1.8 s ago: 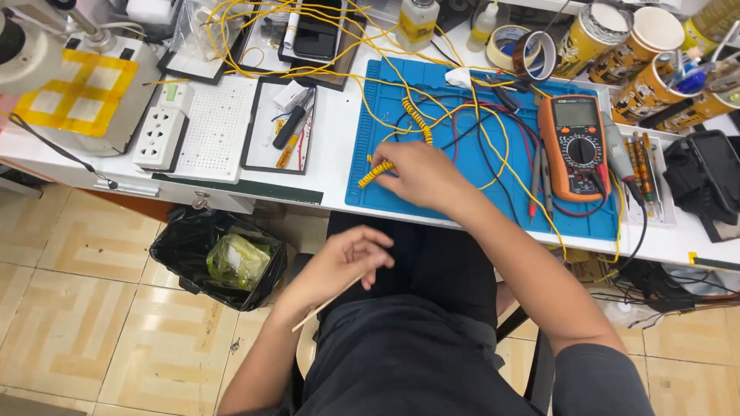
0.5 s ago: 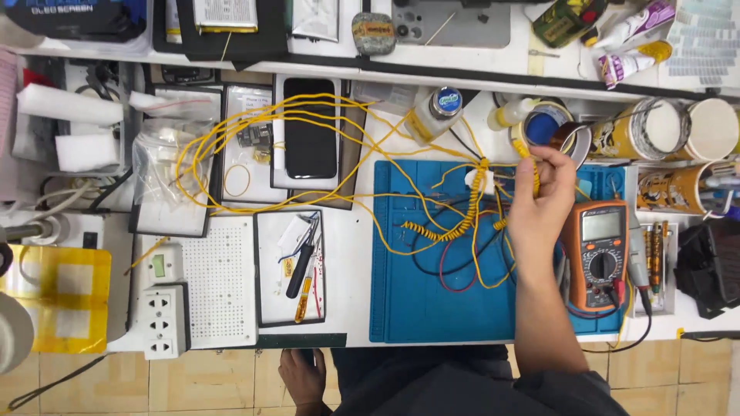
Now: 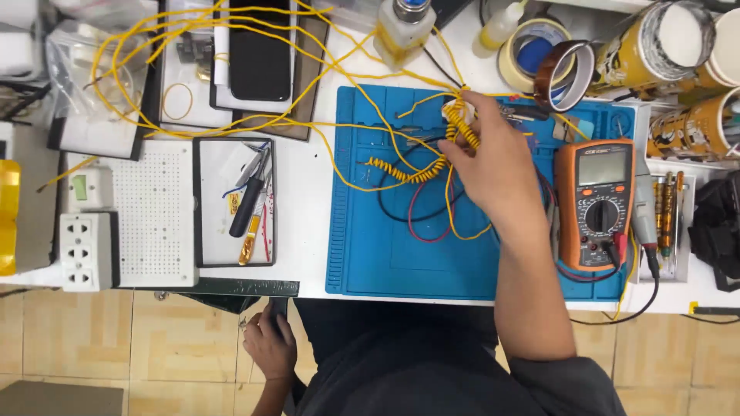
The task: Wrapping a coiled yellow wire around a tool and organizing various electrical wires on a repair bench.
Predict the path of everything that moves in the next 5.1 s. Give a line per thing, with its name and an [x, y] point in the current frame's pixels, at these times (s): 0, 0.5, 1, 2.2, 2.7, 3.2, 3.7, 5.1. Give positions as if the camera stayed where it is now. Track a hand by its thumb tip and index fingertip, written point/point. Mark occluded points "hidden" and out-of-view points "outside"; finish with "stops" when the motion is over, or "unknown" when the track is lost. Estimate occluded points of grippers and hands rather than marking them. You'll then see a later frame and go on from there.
thin wooden stick: hidden [328, 316] [353, 259] hidden hidden [421, 158] [387, 155] [423, 172]
coiled yellow wire: [425, 172] [425, 172] [438, 180] [240, 305] [469, 156] [438, 170] [449, 183] [458, 188]
coiled yellow wire: [467, 133] [468, 160] [465, 158] [338, 262] stops
left hand: [279, 317]/[269, 305] [424, 267]/[416, 263] [445, 220]/[431, 221] [257, 353]/[233, 316] [482, 226]/[476, 209] [417, 161]/[413, 113] [335, 130]/[323, 89] [394, 146]/[393, 108]
right hand: [443, 145]/[460, 95] [447, 155]/[452, 133] [450, 152]/[452, 137] [330, 242]/[317, 240] [497, 157]/[471, 134] [462, 192]/[445, 183] [463, 194]/[451, 183] [457, 202]/[443, 193]

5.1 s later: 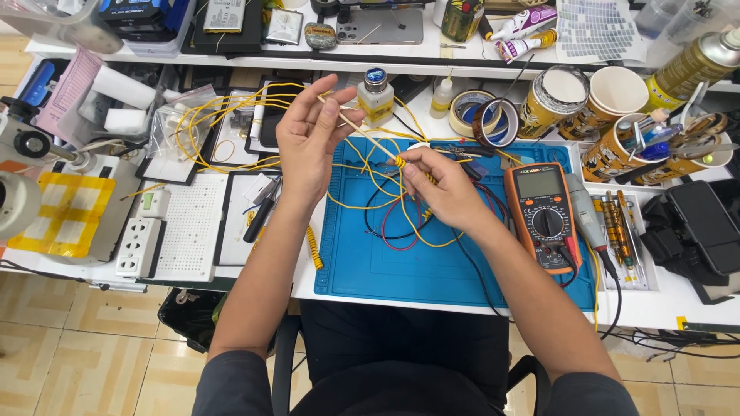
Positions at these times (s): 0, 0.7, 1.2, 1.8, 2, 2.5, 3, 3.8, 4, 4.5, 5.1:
thin wooden stick: [368, 136] [403, 148] [373, 134] [399, 150] [400, 150] [411, 162] [408, 150] [424, 183] [397, 149] [375, 131] [382, 138]
coiled yellow wire: [421, 176] [426, 183] [382, 142] [403, 153] [404, 154] [416, 170] [412, 157] [427, 186] [399, 151] [377, 133] [387, 141]
left hand: [334, 104]/[334, 78] [412, 161]/[404, 113] [344, 105]/[328, 68] [383, 127]/[384, 109] [388, 134]/[389, 111] [395, 137]/[401, 116] [401, 143]/[407, 112] [402, 146]/[398, 110] [364, 117]/[355, 84] [320, 98]/[332, 80] [336, 103]/[340, 85]
right hand: [405, 169]/[395, 164] [419, 155]/[405, 153] [416, 167]/[406, 158] [415, 162]/[404, 162] [417, 162]/[406, 164] [421, 152]/[414, 180] [414, 159]/[409, 161] [439, 139]/[397, 148] [438, 142]/[410, 154] [421, 160]/[414, 163] [410, 168]/[416, 153]

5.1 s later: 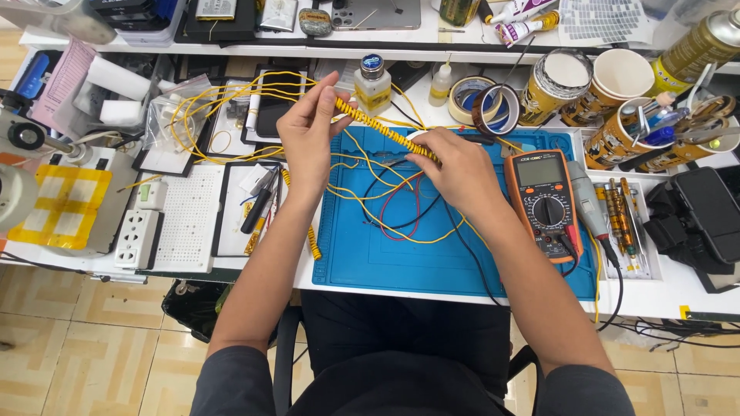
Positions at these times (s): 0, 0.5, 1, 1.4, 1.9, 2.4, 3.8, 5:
thin wooden stick: [379, 127] [396, 138] [400, 141] [401, 142] [398, 150] [392, 146] [388, 147] [381, 141]
coiled yellow wire: [384, 131] [403, 142] [403, 143] [406, 145] [405, 156] [414, 159] [402, 158] [391, 150]
left hand: [331, 91]/[335, 73] [374, 117]/[369, 100] [381, 127]/[389, 109] [382, 128]/[386, 115] [397, 135]/[378, 140] [403, 139]/[383, 135] [396, 145]/[373, 100] [381, 131]/[366, 141]
right hand: [408, 158]/[414, 142] [407, 162]/[410, 135] [420, 144]/[406, 161] [415, 151]/[408, 150] [403, 160]/[393, 135] [407, 159]/[391, 141] [407, 157]/[387, 138] [406, 159]/[389, 128]

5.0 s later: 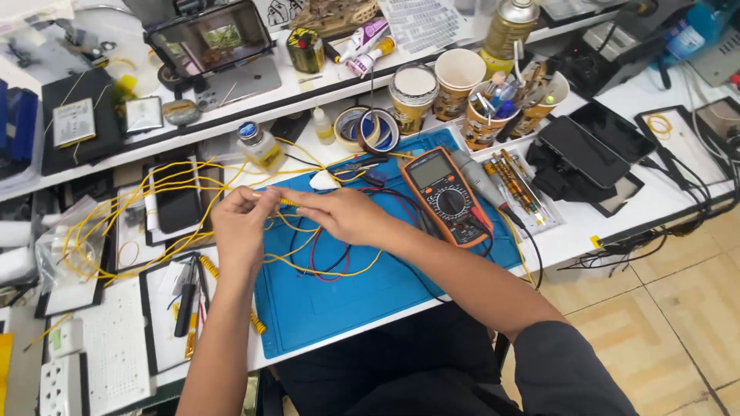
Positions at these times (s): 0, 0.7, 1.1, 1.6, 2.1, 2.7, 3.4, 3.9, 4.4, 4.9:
thin wooden stick: [277, 199] [288, 204] [289, 197] [285, 199] [284, 211] [290, 201] [282, 207] [284, 199] [292, 199] [293, 210]
left hand: [277, 189]/[266, 203] [285, 203]/[279, 187] [285, 184]/[279, 185] [280, 184]/[271, 180] [278, 215]/[271, 179] [279, 184]/[256, 173] [275, 187]/[263, 175] [276, 193]/[261, 166] [287, 186]/[278, 181] [286, 198]/[277, 200]
right hand: [304, 208]/[277, 186] [308, 207]/[283, 202] [306, 209]/[282, 182] [310, 205]/[284, 193] [311, 212]/[281, 205] [300, 212]/[281, 176] [299, 211]/[275, 198] [301, 207]/[282, 202] [300, 211]/[290, 180] [299, 226]/[283, 193]

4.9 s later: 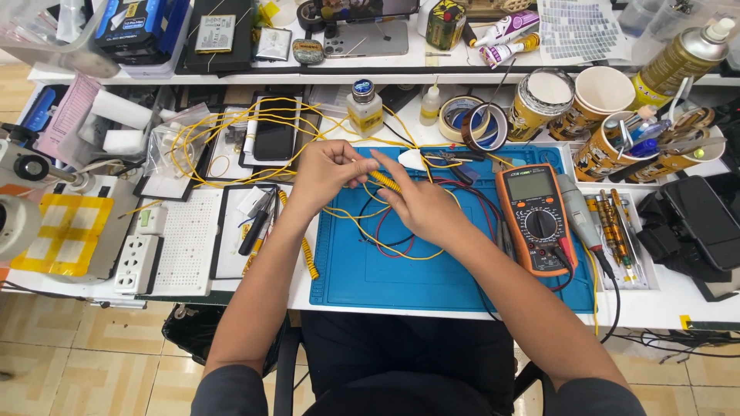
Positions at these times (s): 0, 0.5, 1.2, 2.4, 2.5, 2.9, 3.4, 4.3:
left hand: [379, 164]/[369, 164] [381, 159]/[355, 170] [394, 165]/[380, 145] [373, 168]/[363, 163] [374, 167]/[360, 168] [381, 160]/[364, 156] [374, 157]/[364, 132] [381, 156]/[375, 149]
right hand: [383, 195]/[378, 158] [381, 192]/[381, 183] [389, 189]/[369, 177] [383, 190]/[374, 161] [386, 189]/[374, 156] [389, 186]/[369, 175] [394, 179]/[372, 172] [388, 183]/[384, 150]

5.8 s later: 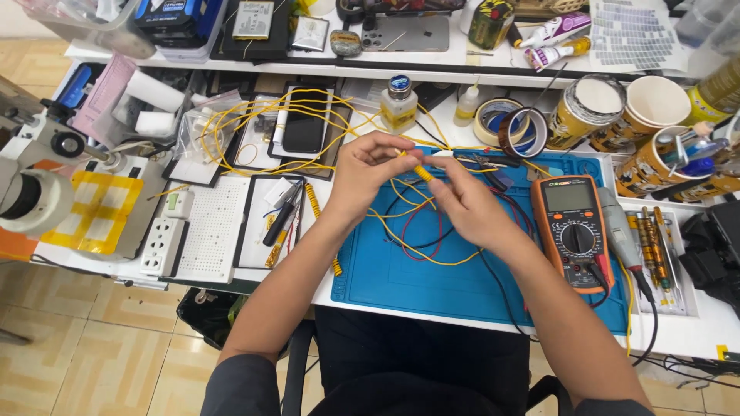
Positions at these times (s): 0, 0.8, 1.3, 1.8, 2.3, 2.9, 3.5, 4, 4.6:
thin wooden stick: [419, 169] [406, 176] [406, 181] [403, 180] [411, 185] [406, 188] [405, 188] [405, 176] [415, 181]
coiled yellow wire: [425, 176] [411, 179] [409, 184] [406, 183] [415, 188] [411, 192] [408, 190] [411, 184] [423, 193]
left hand: [422, 161]/[413, 139] [411, 146]/[390, 161] [408, 143]/[383, 173] [406, 142]/[381, 172] [409, 146]/[377, 173] [422, 165]/[378, 182] [425, 159]/[379, 182] [409, 150]/[388, 138] [416, 167]/[415, 160]
right hand: [432, 180]/[420, 160] [419, 193]/[406, 158] [423, 198]/[407, 164] [420, 200]/[400, 167] [414, 204]/[406, 163] [407, 210]/[403, 181] [420, 198]/[401, 181] [418, 190]/[401, 165] [430, 193]/[400, 190]

